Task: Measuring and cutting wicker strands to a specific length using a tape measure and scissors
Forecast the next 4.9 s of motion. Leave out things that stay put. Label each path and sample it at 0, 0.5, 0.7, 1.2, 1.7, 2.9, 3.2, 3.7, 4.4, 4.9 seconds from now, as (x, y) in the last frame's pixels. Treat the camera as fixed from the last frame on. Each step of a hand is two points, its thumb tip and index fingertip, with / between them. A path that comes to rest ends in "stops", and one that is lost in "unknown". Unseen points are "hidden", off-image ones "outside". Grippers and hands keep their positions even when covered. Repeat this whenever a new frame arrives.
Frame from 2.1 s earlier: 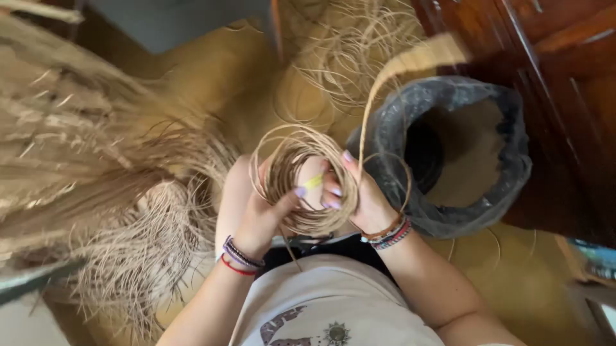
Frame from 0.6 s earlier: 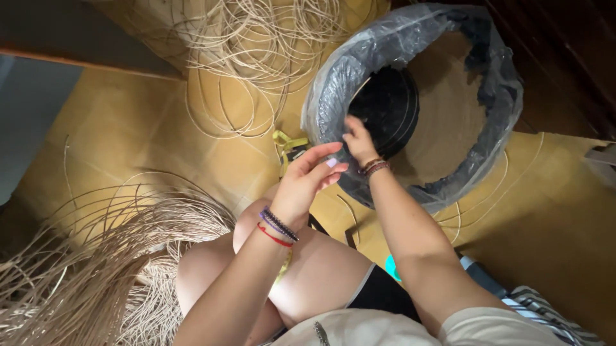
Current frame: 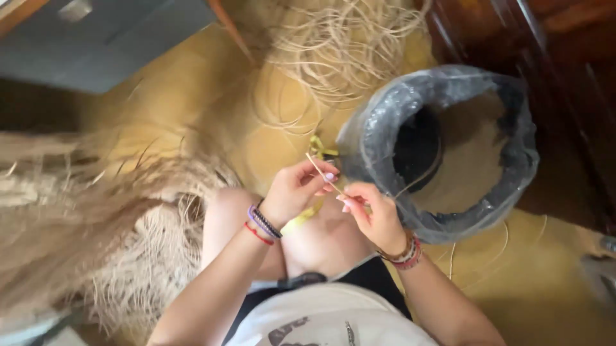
yellow tape measure: (303, 215) (351, 222) (357, 260) (347, 291) (335, 332) (310, 329) (301, 315) (309, 294) (248, 257) (308, 267)
long wicker strand: (329, 182) (357, 196) (350, 203) (359, 212) (393, 208) (324, 257) (324, 248) (327, 241) (333, 257) (315, 239)
left hand: (329, 177)/(333, 171) (332, 210)/(328, 206) (351, 227)/(353, 224) (372, 277)/(370, 273) (315, 233)/(320, 225) (313, 270)/(311, 241) (305, 251)/(301, 227) (297, 236)/(295, 227) (334, 249)/(325, 246) (231, 227)/(225, 228)
right hand: (347, 200)/(345, 191) (369, 208)/(369, 206) (361, 216)/(361, 212) (367, 228)/(368, 226) (408, 230)/(413, 229) (353, 271)/(353, 268) (353, 265)/(357, 266) (353, 255)/(351, 244) (346, 250)/(340, 258) (407, 250)/(396, 251)

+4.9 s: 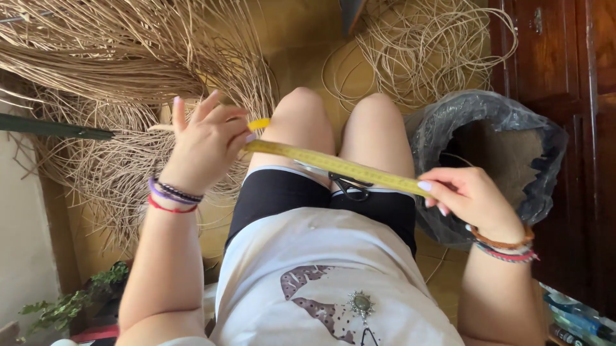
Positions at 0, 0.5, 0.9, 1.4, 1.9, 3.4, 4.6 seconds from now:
yellow tape measure: (337, 165) (357, 181) (350, 170) (388, 188) (380, 177) (362, 196) (362, 196)
long wicker strand: (337, 162) (361, 176) (345, 166) (385, 183) (369, 173) (383, 175) (389, 164)
left hand: (255, 136)/(248, 138) (349, 171)/(347, 166) (261, 149)/(263, 143) (370, 179)/(366, 177) (312, 161)/(304, 161) (381, 183)/(384, 174) (355, 170)/(360, 161)
right hand: (428, 187)/(416, 188) (385, 179)/(376, 180) (447, 192)/(436, 194) (411, 188)/(399, 191) (438, 188)/(426, 189) (388, 172)/(375, 173) (423, 172)/(418, 171)

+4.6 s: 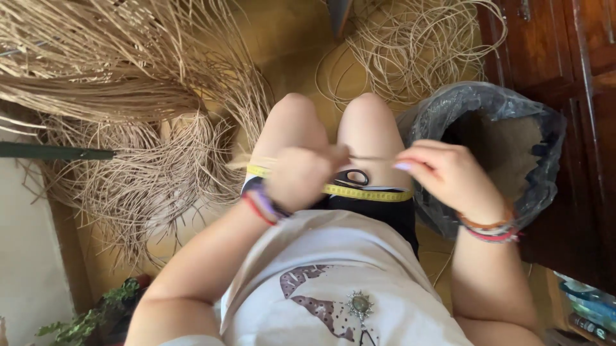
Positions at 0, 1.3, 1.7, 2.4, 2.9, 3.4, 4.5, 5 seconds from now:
long wicker strand: (371, 159) (364, 165) (364, 139) (330, 137) (295, 170) (335, 144) (359, 154) (321, 117)
left hand: (339, 168)/(342, 158) (328, 171)/(317, 175) (351, 157)/(352, 155) (198, 83)/(230, 103) (377, 187)/(380, 147) (302, 164)/(304, 114) (330, 157)/(332, 154) (276, 165)/(270, 159)
right hand: (405, 163)/(400, 163) (403, 166)/(402, 171) (385, 146)/(378, 139) (397, 146)/(393, 144) (378, 164)/(385, 162) (401, 159)/(411, 159) (387, 157)/(379, 159) (369, 139)/(365, 147)

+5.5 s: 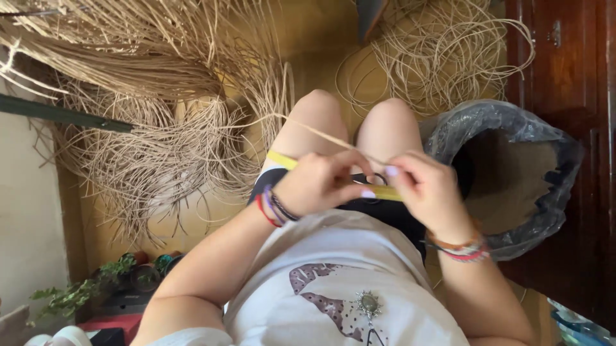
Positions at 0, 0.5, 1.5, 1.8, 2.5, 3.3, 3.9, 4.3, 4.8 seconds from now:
yellow tape measure: (380, 192) (383, 192) (394, 191) (382, 181) (385, 174) (397, 177) (356, 161) (380, 182) (373, 185)
long wicker strand: (332, 138) (363, 129) (351, 129) (366, 126) (351, 125) (345, 142) (332, 142) (381, 175) (365, 178)
left hand: (363, 192)/(358, 179) (357, 195)/(359, 188) (367, 198)/(371, 191) (333, 177)/(339, 172) (380, 176)/(374, 165) (374, 165)/(374, 170) (285, 114)/(269, 99) (371, 170)/(374, 163) (326, 159)/(333, 140)
right hand: (398, 169)/(389, 169) (430, 173)/(420, 175) (414, 173)/(405, 173) (430, 173)/(421, 175) (396, 160)/(389, 158) (378, 169)/(374, 150) (424, 187)/(415, 184) (402, 184)/(395, 178) (414, 197)/(404, 193)

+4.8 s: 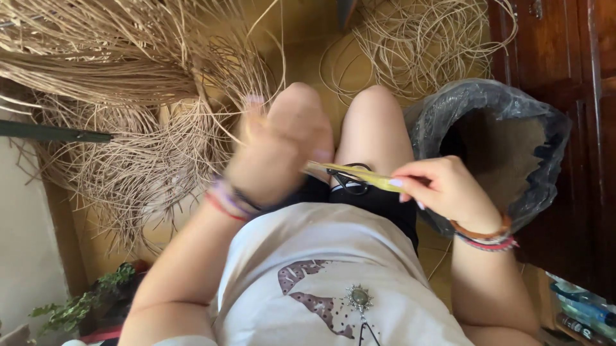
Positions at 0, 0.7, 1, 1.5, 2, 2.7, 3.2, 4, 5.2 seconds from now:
yellow tape measure: (361, 176) (328, 171) (365, 184) (374, 180) (369, 177) (347, 155) (351, 155) (337, 177) (337, 177)
black-handled scissors: (346, 178) (346, 178) (346, 178) (346, 178) (346, 178) (345, 171) (374, 184) (351, 177) (350, 191)
long wicker strand: (351, 170) (329, 165) (369, 178) (374, 178) (370, 174) (352, 126) (345, 120) (350, 160) (353, 132)
left hand: (310, 155)/(316, 134) (256, 160)/(258, 158) (356, 180)/(355, 161) (363, 177)/(357, 175) (360, 177)/(358, 174) (337, 139)/(337, 137) (324, 136)/(327, 138) (333, 169)/(336, 173) (344, 138)/(347, 153)
right hand: (403, 184)/(392, 181) (411, 175)/(401, 176) (388, 182)/(381, 181) (394, 181)/(382, 178) (387, 177)/(377, 175) (372, 179)/(364, 170) (393, 200)/(379, 178) (349, 211)/(347, 183) (363, 177)/(369, 166)

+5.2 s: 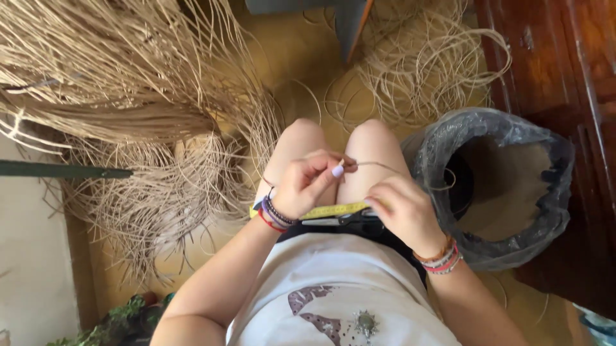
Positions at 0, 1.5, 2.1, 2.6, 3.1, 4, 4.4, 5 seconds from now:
long wicker strand: (350, 163) (332, 163) (368, 168) (370, 170) (373, 180) (296, 190) (362, 182) (386, 197)
left hand: (342, 169)/(346, 183) (249, 139)/(247, 134) (301, 170)/(304, 164) (306, 169)/(302, 171) (329, 188)/(329, 178) (383, 215)/(385, 179) (333, 190)/(336, 156) (384, 219)/(385, 164)
right hand: (363, 204)/(368, 193) (432, 195)/(425, 189) (457, 193)/(450, 187) (448, 194)/(444, 186) (446, 196)/(439, 188) (401, 198)/(398, 199) (437, 194)/(433, 189) (405, 198)/(401, 198)

